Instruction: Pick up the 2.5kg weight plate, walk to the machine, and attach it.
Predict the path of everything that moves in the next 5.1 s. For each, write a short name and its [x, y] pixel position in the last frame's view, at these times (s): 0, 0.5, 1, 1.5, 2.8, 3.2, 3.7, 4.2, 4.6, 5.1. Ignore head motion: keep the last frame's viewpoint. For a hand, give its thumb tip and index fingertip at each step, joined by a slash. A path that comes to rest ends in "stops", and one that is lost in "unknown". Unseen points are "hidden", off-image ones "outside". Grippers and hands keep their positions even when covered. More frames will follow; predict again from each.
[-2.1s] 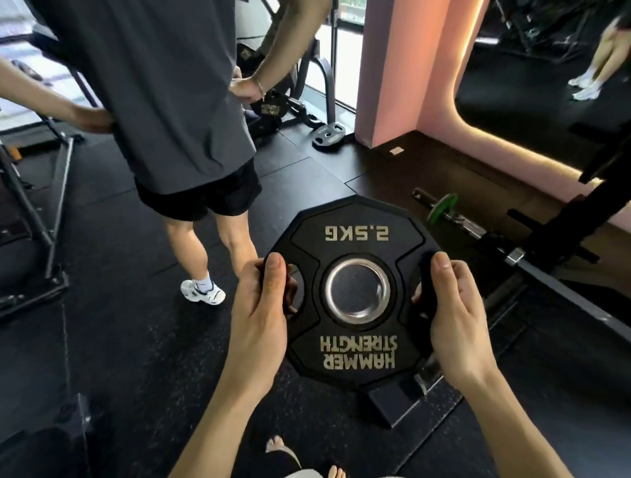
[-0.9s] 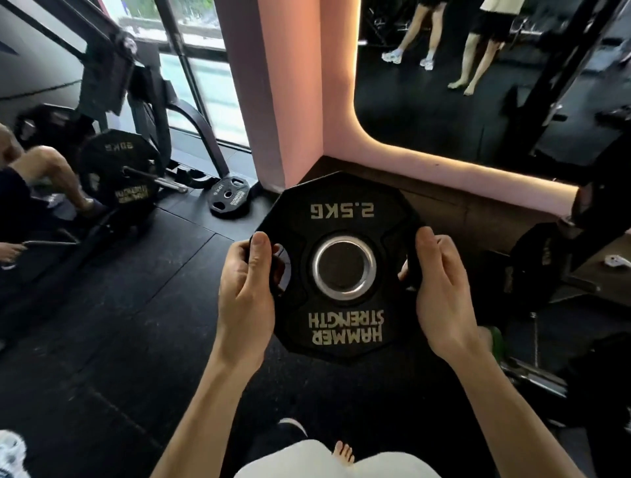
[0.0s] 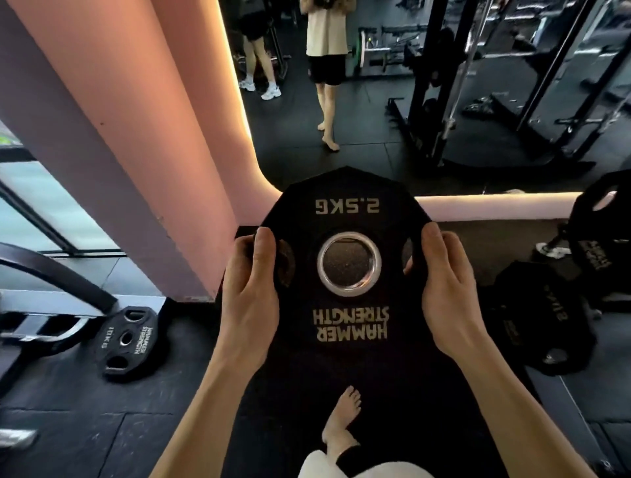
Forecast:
black 2.5kg weight plate: [348, 263] [378, 126] [450, 84] outside hidden hidden hidden outside outside hidden
left hand: [267, 218]/[283, 250] [331, 88]/[340, 106] [420, 31]/[422, 53] outside outside outside outside outside outside [613, 97]/[615, 100]
right hand: [428, 219]/[410, 242] [435, 99]/[419, 119] [508, 56]/[488, 73] outside unknown

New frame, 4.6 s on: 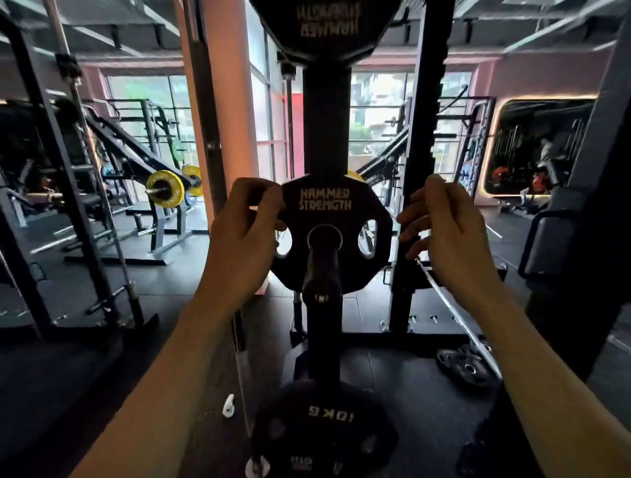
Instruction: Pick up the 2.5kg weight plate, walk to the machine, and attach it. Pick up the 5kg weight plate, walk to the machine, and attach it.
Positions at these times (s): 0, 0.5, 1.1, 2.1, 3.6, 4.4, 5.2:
left hand: [275, 194]/[283, 198] [243, 456]/[253, 459] outside outside outside outside outside
right hand: [428, 184]/[412, 206] [408, 429]/[395, 452] outside unknown

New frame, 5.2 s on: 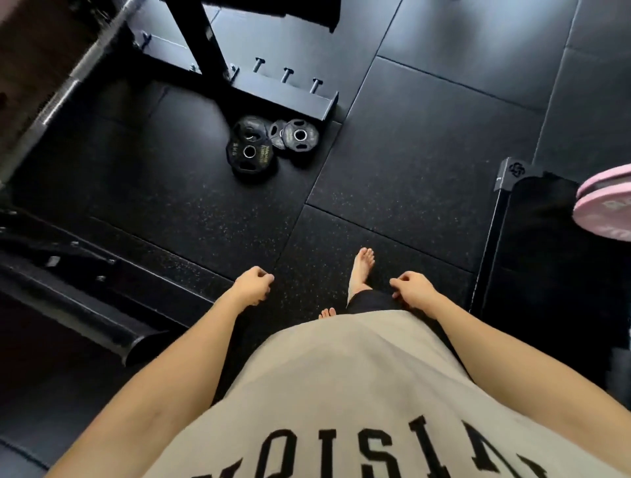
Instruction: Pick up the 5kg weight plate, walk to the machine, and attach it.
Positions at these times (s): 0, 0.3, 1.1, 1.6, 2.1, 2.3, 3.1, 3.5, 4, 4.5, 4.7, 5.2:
black 5kg weight plate: [249, 152] [249, 152] [249, 152] [249, 152] [249, 153] [247, 153] [206, 85] outside outside [182, 68] [241, 201] outside
left hand: [270, 272]/[270, 278] [270, 232]/[269, 240] [205, 143]/[209, 148] [230, 164]/[230, 168] [247, 170]/[240, 174] [245, 170]/[240, 175] [189, 101]/[180, 107] outside/[95, 1] outside [235, 148]/[241, 129] [334, 320]/[326, 279] outside
right hand: [389, 274]/[392, 281] [374, 193]/[380, 198] [268, 77]/[273, 80] [248, 114]/[255, 116] [255, 135]/[254, 130] [252, 135]/[255, 131] [227, 68]/[226, 66] outside outside outside/[105, 35] [111, 133]/[140, 163] outside

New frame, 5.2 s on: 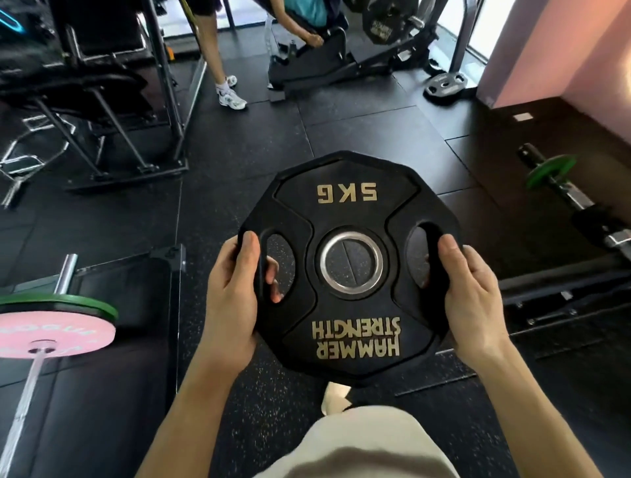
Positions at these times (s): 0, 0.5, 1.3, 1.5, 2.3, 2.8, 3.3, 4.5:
black 5kg weight plate: [351, 263] [359, 80] outside outside outside outside outside outside
left hand: [255, 228]/[270, 246] [306, 71]/[315, 86] outside outside outside outside outside outside
right hand: [440, 230]/[427, 263] [414, 74]/[405, 105] outside/[467, 20] outside outside outside outside outside

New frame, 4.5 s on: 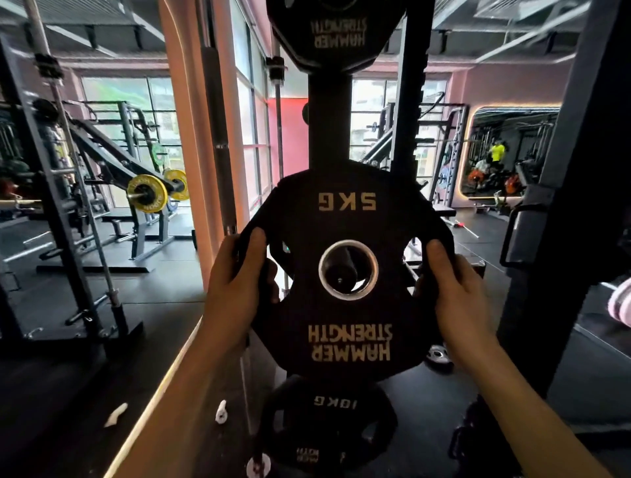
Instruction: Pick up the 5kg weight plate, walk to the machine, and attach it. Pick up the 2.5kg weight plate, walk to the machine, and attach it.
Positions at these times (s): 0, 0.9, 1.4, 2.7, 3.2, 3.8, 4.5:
black 5kg weight plate: [348, 270] [332, 236] [333, 236] hidden hidden hidden hidden
left hand: [261, 227]/[270, 247] [281, 208]/[287, 213] [282, 216]/[278, 214] outside outside outside outside
right hand: [437, 243]/[420, 270] [384, 210]/[373, 239] [380, 223]/[377, 227] outside unknown

